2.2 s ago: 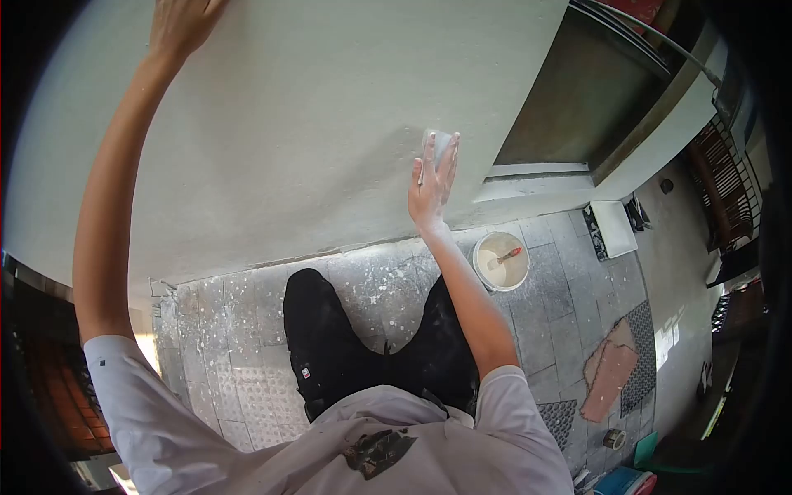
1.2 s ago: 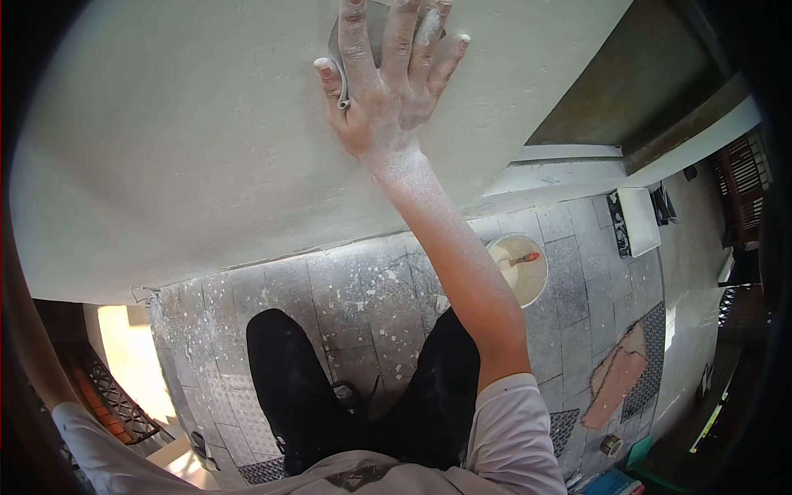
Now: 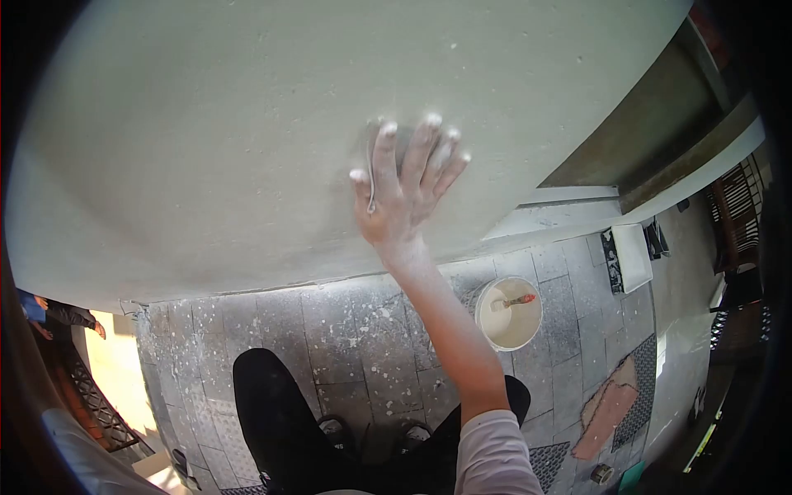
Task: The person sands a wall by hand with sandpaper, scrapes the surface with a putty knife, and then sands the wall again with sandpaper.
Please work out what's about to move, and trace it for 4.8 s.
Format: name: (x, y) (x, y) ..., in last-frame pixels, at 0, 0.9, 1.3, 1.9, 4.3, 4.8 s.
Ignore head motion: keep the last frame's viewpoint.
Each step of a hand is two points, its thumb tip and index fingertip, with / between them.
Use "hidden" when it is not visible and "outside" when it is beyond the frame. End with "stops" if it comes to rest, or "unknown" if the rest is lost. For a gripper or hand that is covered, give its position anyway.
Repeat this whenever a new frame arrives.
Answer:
folded sandpaper: (402, 155) (384, 222) (367, 232) (343, 177) hidden hidden
right hand: (353, 202)/(374, 165) (358, 224)/(364, 199) (333, 223)/(327, 197) (315, 180)/(311, 144) unknown

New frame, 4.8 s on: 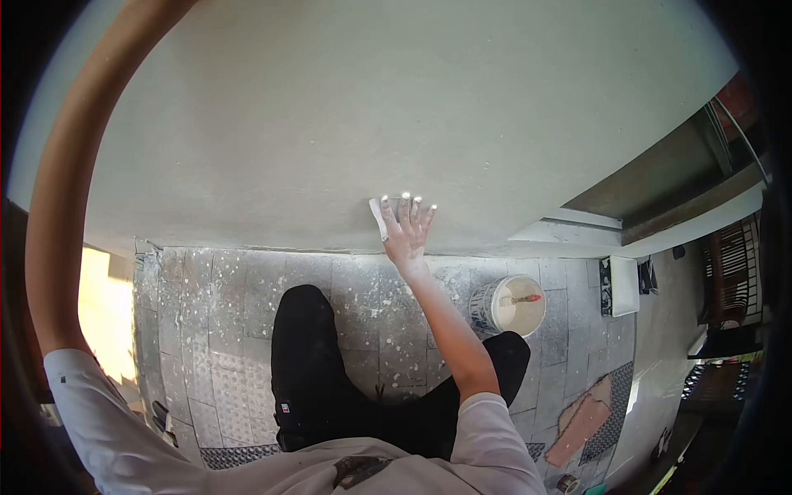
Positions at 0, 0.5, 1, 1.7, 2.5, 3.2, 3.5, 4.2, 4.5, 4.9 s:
folded sandpaper: hidden (410, 269) (406, 299) (421, 286) (431, 284) (427, 289) (423, 290) (378, 266) (376, 199) (340, 146)

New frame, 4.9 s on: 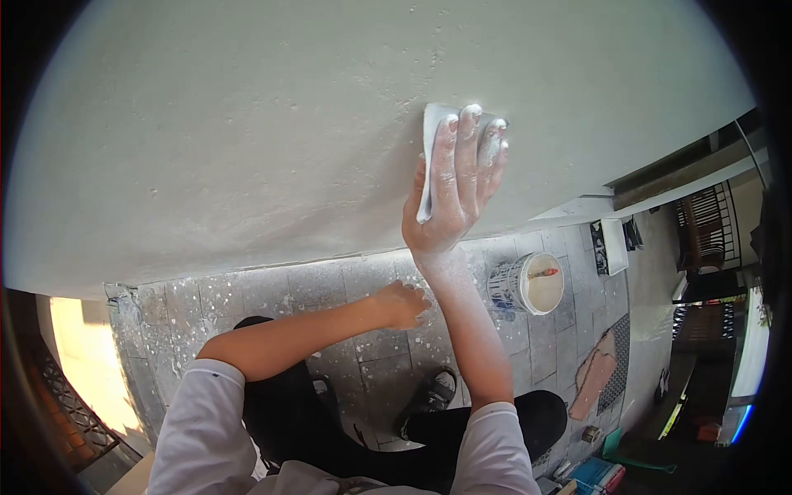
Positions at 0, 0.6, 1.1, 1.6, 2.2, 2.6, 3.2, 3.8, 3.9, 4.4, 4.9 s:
folded sandpaper: (453, 148) (422, 141) (427, 141) (423, 170) (408, 194) (377, 188) (329, 181) (317, 188) (316, 166) (354, 247) (417, 309)
left hand: (419, 328)/(422, 310) (389, 426)/(396, 391) (367, 439)/(372, 404) (360, 441)/(366, 407) (358, 427)/(363, 395) (365, 434)/(375, 401) (363, 450)/(373, 419) (362, 448)/(371, 415) (360, 440)/(364, 409) (361, 441)/(365, 407) (292, 371)/(287, 336)
right hand: (422, 161)/(438, 122) (381, 147)/(414, 108) (394, 148)/(408, 111) (395, 171)/(413, 142) (387, 192)/(396, 170) unknown

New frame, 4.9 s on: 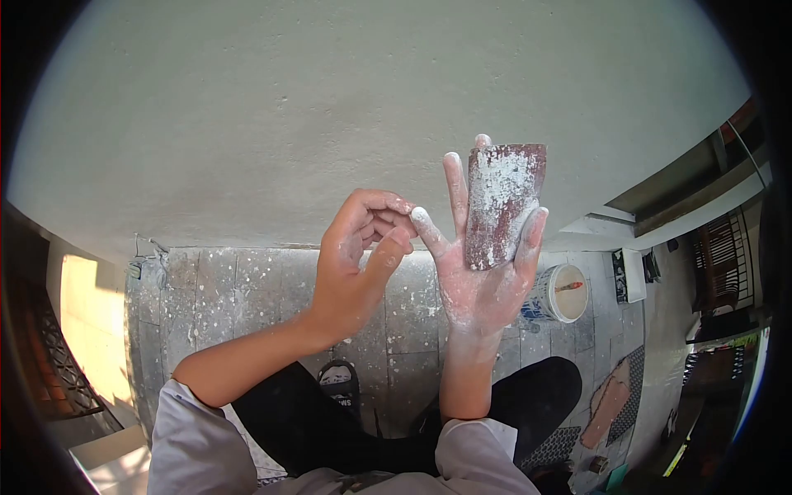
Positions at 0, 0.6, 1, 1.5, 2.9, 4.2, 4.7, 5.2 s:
folded sandpaper: (505, 202) (509, 208) (507, 205) (500, 170) (447, 174) (439, 289) (450, 270) (462, 253)
left hand: (408, 232)/(404, 208) (423, 235)/(409, 215) (420, 219)/(409, 216) (427, 221)/(413, 209) (432, 382)/(430, 350) (434, 324)/(423, 290) (455, 279)/(474, 242) (459, 241)/(486, 203)
right hand: (553, 216)/(508, 156) (559, 227)/(509, 158) (558, 222)/(509, 159) (504, 191)/(507, 142) (455, 167)/(438, 148) (445, 293)/(438, 289) (455, 274)/(452, 272) (461, 288)/(456, 284)

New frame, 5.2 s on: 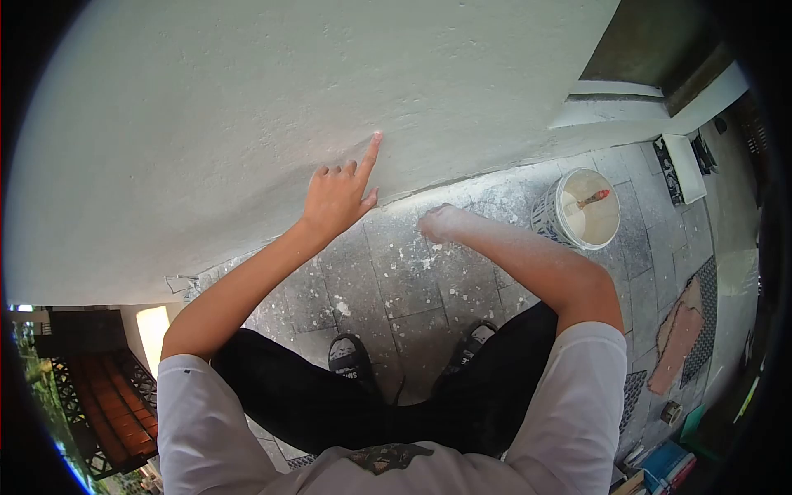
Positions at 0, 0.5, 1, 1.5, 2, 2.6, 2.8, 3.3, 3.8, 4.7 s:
folded sandpaper: (394, 200) (374, 172) (395, 152) (387, 143) (384, 131) (394, 236) (379, 218) (372, 225) (350, 256) (362, 249)
metal putty knife: hidden hidden (540, 258) (540, 258) (540, 258) (540, 258) (540, 258) (540, 258) (543, 260) (429, 196)
left hand: (371, 191)/(375, 136) (341, 242)/(344, 229) (349, 249)/(350, 236) (338, 251)/(336, 239) (352, 247)/(350, 239) (349, 242)/(349, 230) (357, 242)/(361, 218) (361, 238)/(356, 225) (340, 267)/(337, 257) (350, 261)/(344, 248)
right hand: (433, 235)/(431, 231) (385, 189)/(355, 176) (378, 154)/(380, 131) (367, 150)/(371, 125) (362, 140)/(370, 109) (380, 236)/(385, 214) (375, 218)/(378, 209) (447, 239)/(469, 242) (543, 274)/(545, 253) (461, 216)/(459, 193)

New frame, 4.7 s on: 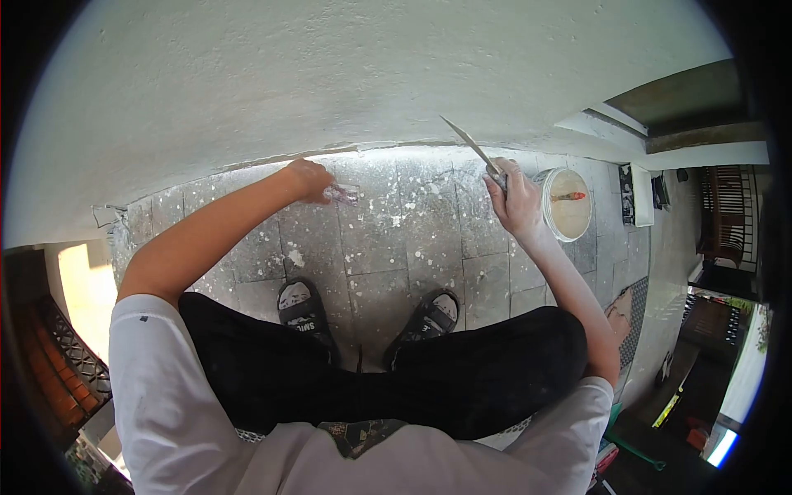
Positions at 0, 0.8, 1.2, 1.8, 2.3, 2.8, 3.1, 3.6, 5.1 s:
folded sandpaper: (342, 193) (345, 208) (346, 206) (351, 203) (353, 201) (352, 201) (352, 201) (352, 201) hidden
metal putty knife: (479, 152) (445, 129) (470, 130) (482, 117) (477, 103) (483, 109) (478, 105) (482, 108) (466, 96)
right hand: (488, 180)/(497, 158) (466, 154)/(468, 127) (476, 156)/(487, 143) (501, 146)/(518, 142) (496, 132)/(516, 131) (499, 140)/(520, 140) (495, 137)/(516, 137) (492, 139)/(513, 139) (476, 124)/(495, 125)

